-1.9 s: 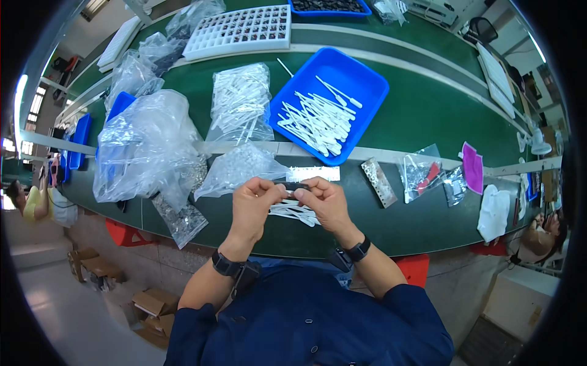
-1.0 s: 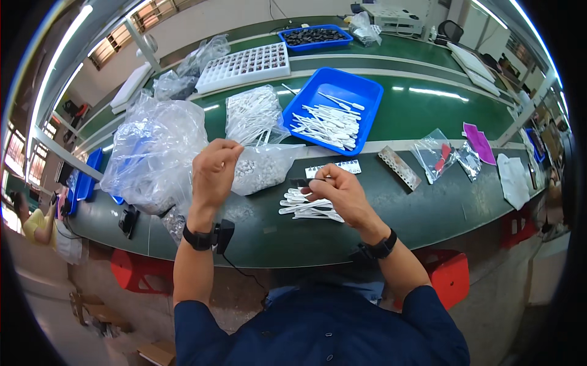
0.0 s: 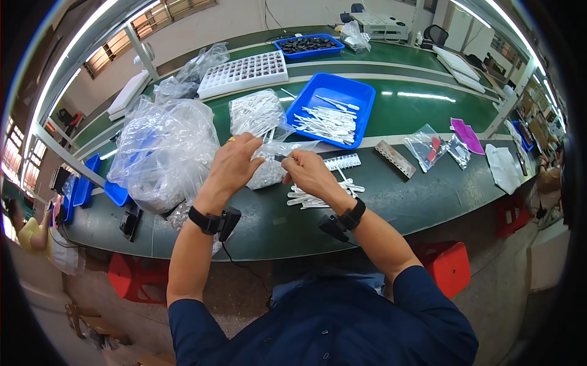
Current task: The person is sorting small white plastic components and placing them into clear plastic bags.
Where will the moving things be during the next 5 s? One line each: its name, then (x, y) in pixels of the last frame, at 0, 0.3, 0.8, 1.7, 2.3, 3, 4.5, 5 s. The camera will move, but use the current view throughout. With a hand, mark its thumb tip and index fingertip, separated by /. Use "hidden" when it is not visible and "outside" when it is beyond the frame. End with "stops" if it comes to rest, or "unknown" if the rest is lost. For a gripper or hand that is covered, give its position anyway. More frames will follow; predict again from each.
small dark metal blade: (280, 158) (266, 148) (255, 161) (256, 160) (257, 160) hidden hidden (257, 148)
clear bag of small white caps: (269, 168) (261, 166) (260, 193) (268, 188) (267, 191) (269, 194) (284, 186) (275, 183)
left hand: (261, 153)/(261, 143) (251, 137)/(254, 132) (242, 155)/(236, 148) (256, 157)/(249, 160) (245, 157)/(236, 163) (256, 162)/(252, 168) (261, 143)/(262, 143) (249, 150)/(249, 155)
right hand: (283, 162)/(287, 171) (275, 151)/(281, 159) (259, 167)/(266, 171) (266, 136)/(273, 144) (266, 158)/(274, 165) (266, 140)/(272, 147) (264, 139)/(276, 140) (262, 144)/(272, 146)

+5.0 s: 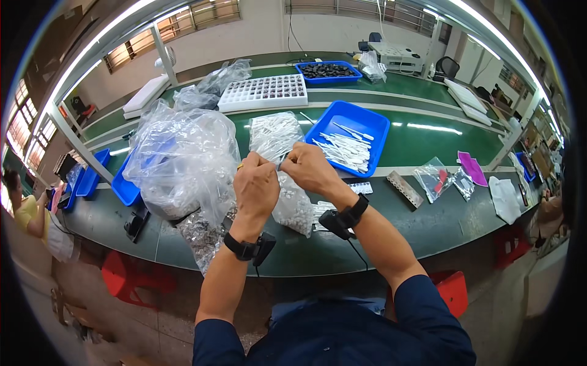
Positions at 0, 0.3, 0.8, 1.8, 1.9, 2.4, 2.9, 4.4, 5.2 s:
small dark metal blade: (279, 167) (281, 168) (289, 181) (290, 206) (295, 201) (288, 194) hidden (289, 186) (289, 170)
clear bag of small white caps: (292, 203) (292, 204) (293, 209) (288, 220) (293, 217) (296, 214) (298, 217) (294, 214) (293, 212)
left hand: (272, 168)/(271, 174) (269, 168)/(266, 173) (278, 177)/(273, 176) (272, 184)/(273, 179) (278, 189)/(279, 183) (282, 193)/(280, 194) (276, 201)/(275, 206) (265, 181)/(263, 181) (269, 163)/(262, 173)
right hand: (284, 164)/(293, 167) (289, 162)/(297, 168) (295, 175)/(304, 183) (297, 200)/(303, 198) (306, 198)/(306, 196) (297, 193)/(304, 193) (291, 178)/(299, 184) (297, 176)/(304, 187) (303, 170)/(306, 179)

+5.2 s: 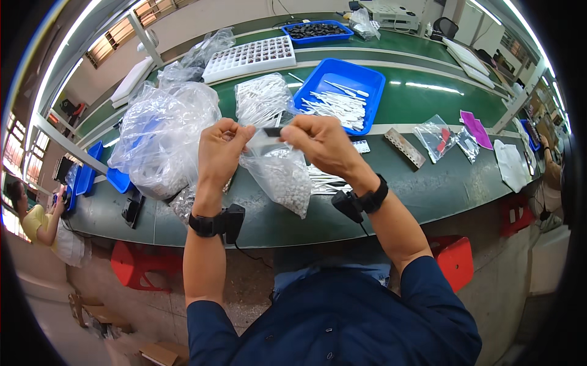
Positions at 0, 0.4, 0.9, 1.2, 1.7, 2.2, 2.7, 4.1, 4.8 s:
small dark metal blade: (272, 132) (274, 128) (278, 134) (279, 141) (284, 159) (286, 166) (289, 172) hidden (344, 144)
clear bag of small white caps: (282, 177) (275, 175) (280, 182) (281, 183) (282, 184) (279, 186) (280, 194) (285, 197) (277, 173)
left hand: (252, 127)/(245, 138) (227, 124)/(221, 131) (264, 157)/(269, 154) (259, 164)/(261, 163) (264, 166)/(258, 169) (265, 163)/(265, 163) (284, 167)/(296, 158) (289, 169)/(295, 168) (288, 185)/(278, 169)
right hand: (288, 130)/(293, 140) (283, 135)/(284, 149) (291, 139)/(286, 151) (291, 141)/(284, 146) (290, 159)/(285, 159) (286, 170)/(280, 165) (295, 184)/(293, 177) (295, 178)/(309, 180) (363, 151)/(366, 154)

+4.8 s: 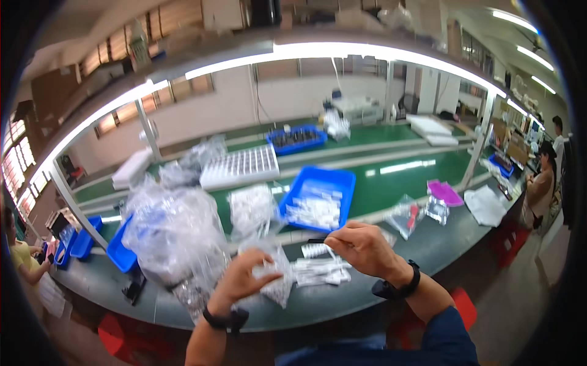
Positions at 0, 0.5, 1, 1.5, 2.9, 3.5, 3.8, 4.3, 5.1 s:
small dark metal blade: (316, 241) (173, 61) hidden hidden hidden hidden hidden hidden hidden
clear bag of small white caps: (276, 274) (276, 274) (276, 274) (276, 274) (276, 274) (276, 274) (276, 274) (276, 274) (253, 258)
left hand: (278, 276)/(269, 264) (262, 285)/(251, 291) (255, 311)/(255, 313) (269, 335)/(264, 338) (257, 358)/(258, 358) outside outside (271, 312)/(266, 318) (239, 270)/(234, 255)
right hand: (331, 243)/(334, 245) (183, 57)/(189, 55) (160, 50)/(165, 47) (266, 230)/(266, 216) outside outside outside (353, 282)/(350, 276) (264, 246)/(260, 244)

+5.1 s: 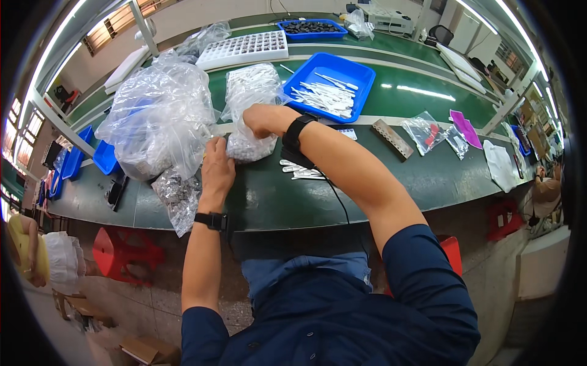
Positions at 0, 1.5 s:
clear bag of small white caps: (248, 144) (253, 128)
left hand: (229, 157)/(225, 139) (303, 144)/(302, 147)
right hand: (262, 130)/(257, 129) (332, 103)/(323, 101)

